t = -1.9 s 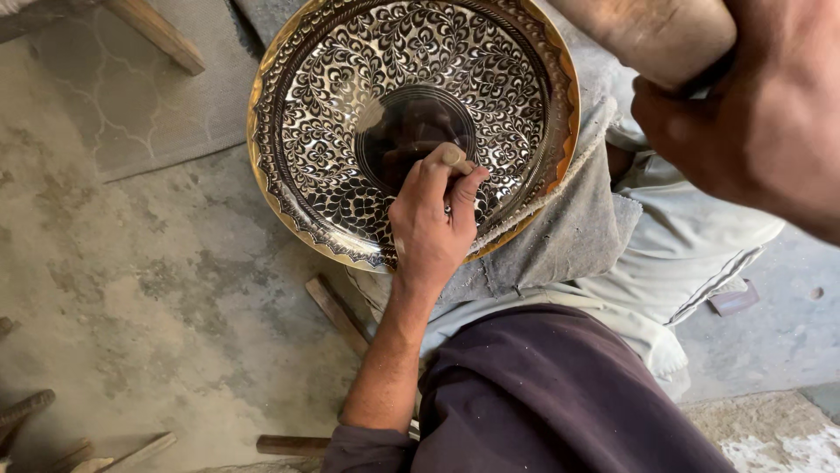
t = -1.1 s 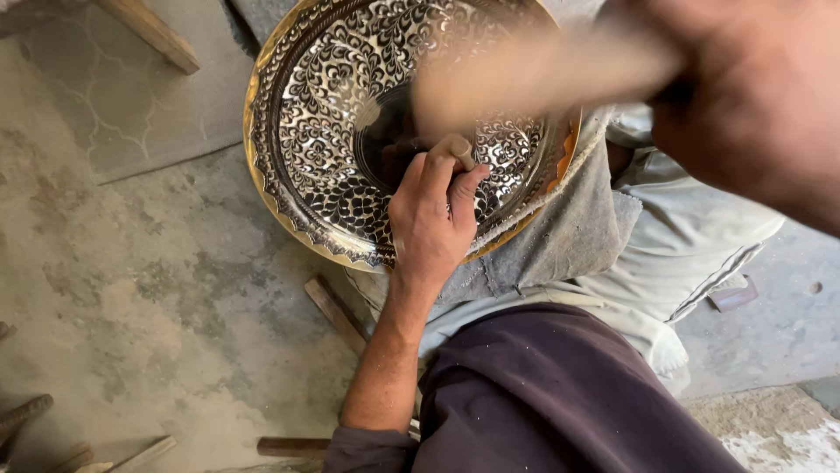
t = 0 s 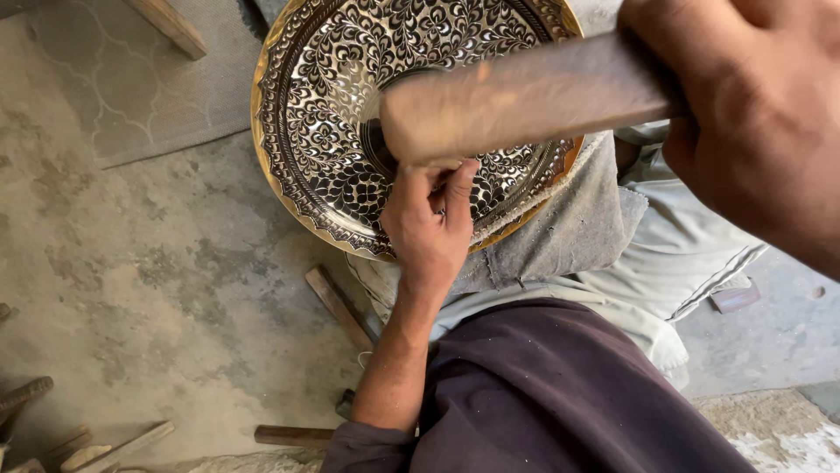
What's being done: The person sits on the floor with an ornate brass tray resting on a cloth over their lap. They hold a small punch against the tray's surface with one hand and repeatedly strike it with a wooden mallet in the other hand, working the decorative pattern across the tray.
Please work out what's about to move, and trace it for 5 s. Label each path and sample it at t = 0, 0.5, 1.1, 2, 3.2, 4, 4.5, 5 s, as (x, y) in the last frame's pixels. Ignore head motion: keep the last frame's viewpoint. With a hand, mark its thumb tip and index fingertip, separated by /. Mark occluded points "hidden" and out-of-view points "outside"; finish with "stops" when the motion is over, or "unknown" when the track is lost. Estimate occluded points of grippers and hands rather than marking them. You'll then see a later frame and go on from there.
wooden mallet: (564, 89) (551, 53) (562, 39) (564, 78) outside (817, 394) outside (734, 219)
small metal punch: (445, 164) (448, 152) (452, 145) (460, 147) (340, 213) (384, 261) (360, 271) (323, 221)
left hand: (469, 164)/(452, 164) (475, 155)/(455, 146) (477, 153)/(455, 139) (483, 156)/(464, 149) (375, 219)/(350, 209) (400, 287)/(393, 270) (387, 283)/(371, 261) (359, 226)/(329, 203)
right hand: (685, 80)/(640, 27) (661, 87)/(653, 42) (628, 57)/(595, 20) (657, 93)/(644, 38) (785, 330)/(812, 317) (733, 385)/(763, 372) (761, 304)/(782, 300) (671, 257)/(702, 215)

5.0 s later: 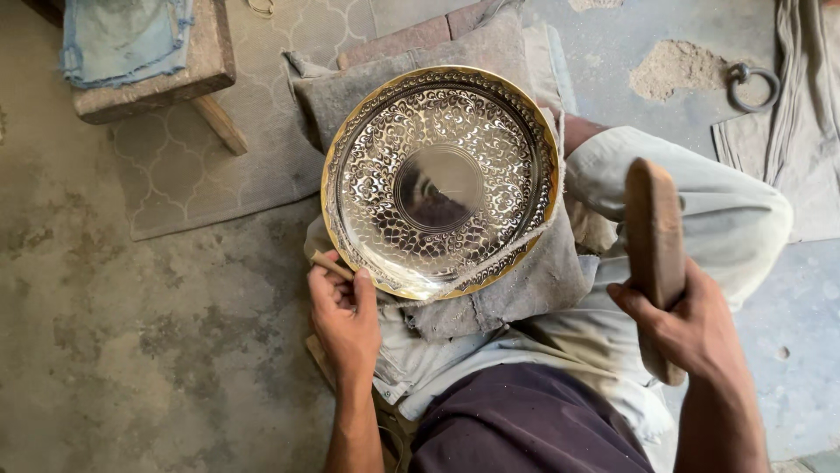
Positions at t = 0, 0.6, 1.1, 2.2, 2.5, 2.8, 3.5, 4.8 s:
wooden mallet: (655, 263) (552, 214) (630, 145) (565, 181) (599, 151) (568, 196) (568, 197) (636, 148)
small metal punch: (333, 267) (394, 254) (477, 218) (473, 216) (474, 215) hidden hidden (483, 216)
left hand: (363, 271)/(339, 253) (425, 260)/(404, 246) (486, 224)/(476, 207) (487, 221)/(475, 210) (486, 221)/(475, 205) (485, 221)/(476, 206) (484, 221)/(473, 206) (491, 227)/(486, 206)
right hand: (615, 295)/(634, 264) (545, 258)/(565, 196) (632, 212)/(649, 137) (655, 188)/(602, 135) (649, 183)/(607, 129) (642, 191)/(607, 147) (661, 208)/(619, 161) (612, 203)/(618, 144)

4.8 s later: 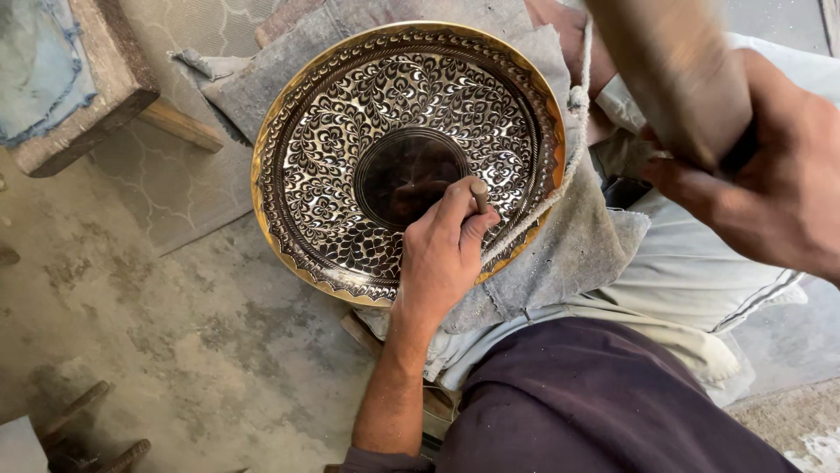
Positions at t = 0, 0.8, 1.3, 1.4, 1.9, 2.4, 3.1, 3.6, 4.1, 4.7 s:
wooden mallet: (682, 79) (591, 148) (597, 132) (676, 86) (606, 153) (608, 171) (674, 155) (669, 119) (602, 171) (600, 179)
small metal punch: (480, 196) (482, 201) (484, 192) (485, 192) (487, 198) (487, 203) (482, 202) (489, 199) (487, 207) (490, 210)
right hand: (649, 164)/(653, 78) (655, 152)/(655, 77) (663, 164)/(643, 96) (661, 163)/(650, 89) (671, 161)/(652, 102) (685, 178)/(655, 122) (716, 197)/(710, 142) (671, 185)/(658, 125) (657, 183)/(660, 119) (656, 194)/(671, 131)

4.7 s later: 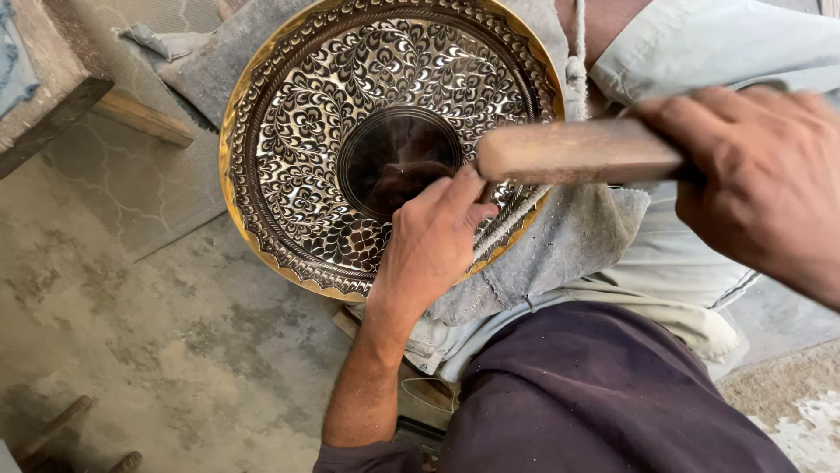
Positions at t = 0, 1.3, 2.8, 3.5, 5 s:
wooden mallet: (604, 152) (626, 181) (640, 132) (701, 110) (564, 128)
small metal punch: (488, 192) (505, 199) (481, 188) (486, 187) (404, 237)
left hand: (491, 204)/(490, 159) (488, 209)/(512, 175) (482, 207)/(478, 168) (481, 211)/(482, 167) (433, 222)/(418, 225)
right hand: (665, 166)/(681, 95) (684, 207)/(687, 152) (658, 167)/(660, 115) (662, 178)/(667, 120) (648, 167)/(634, 91)

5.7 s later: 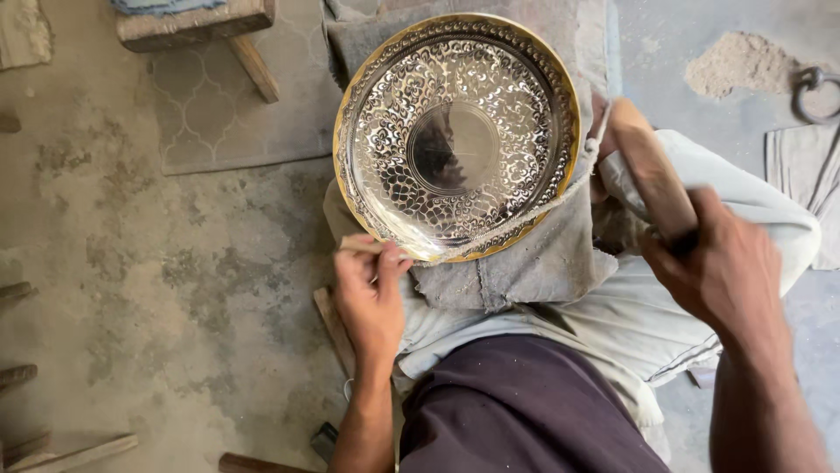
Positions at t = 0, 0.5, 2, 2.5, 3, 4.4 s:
wooden mallet: (656, 184) (724, 307) (528, 126) (527, 140) (545, 147) (580, 161)
small metal punch: (373, 248) (404, 259) (467, 204) (472, 194) (471, 204) (497, 186)
left hand: (391, 250)/(377, 241) (422, 262)/(407, 251) (490, 194)/(478, 189) (492, 193)/(479, 189) (491, 197)/(477, 187) (501, 197)/(490, 186)
right hand: (647, 246)/(681, 219) (680, 314)/(690, 313) (599, 131)/(563, 68) (628, 141)/(571, 85) (631, 146)/(574, 85) (668, 180)/(618, 126)

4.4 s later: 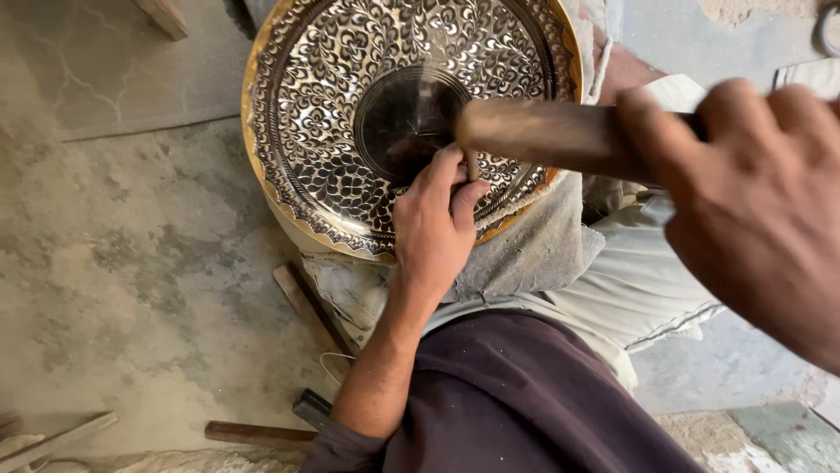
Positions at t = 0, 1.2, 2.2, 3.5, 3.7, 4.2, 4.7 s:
wooden mallet: (577, 139) (453, 195) (448, 200) (548, 220) (638, 167) (678, 204) (622, 197)
small metal punch: (471, 164) hidden hidden hidden (442, 150) (501, 162) (495, 163)
left hand: (476, 177)/(462, 164) (443, 201)/(439, 194) (447, 209)/(434, 196) (428, 189)/(388, 167) (451, 174)/(446, 140) (473, 175)/(500, 147) (472, 180)/(495, 153)
right hand: (686, 168)/(632, 95) (555, 153)/(513, 102) (540, 143)/(493, 82) (654, 232)/(654, 155) (624, 245)/(674, 195) (612, 272)/(674, 203) (608, 267)/(653, 194)

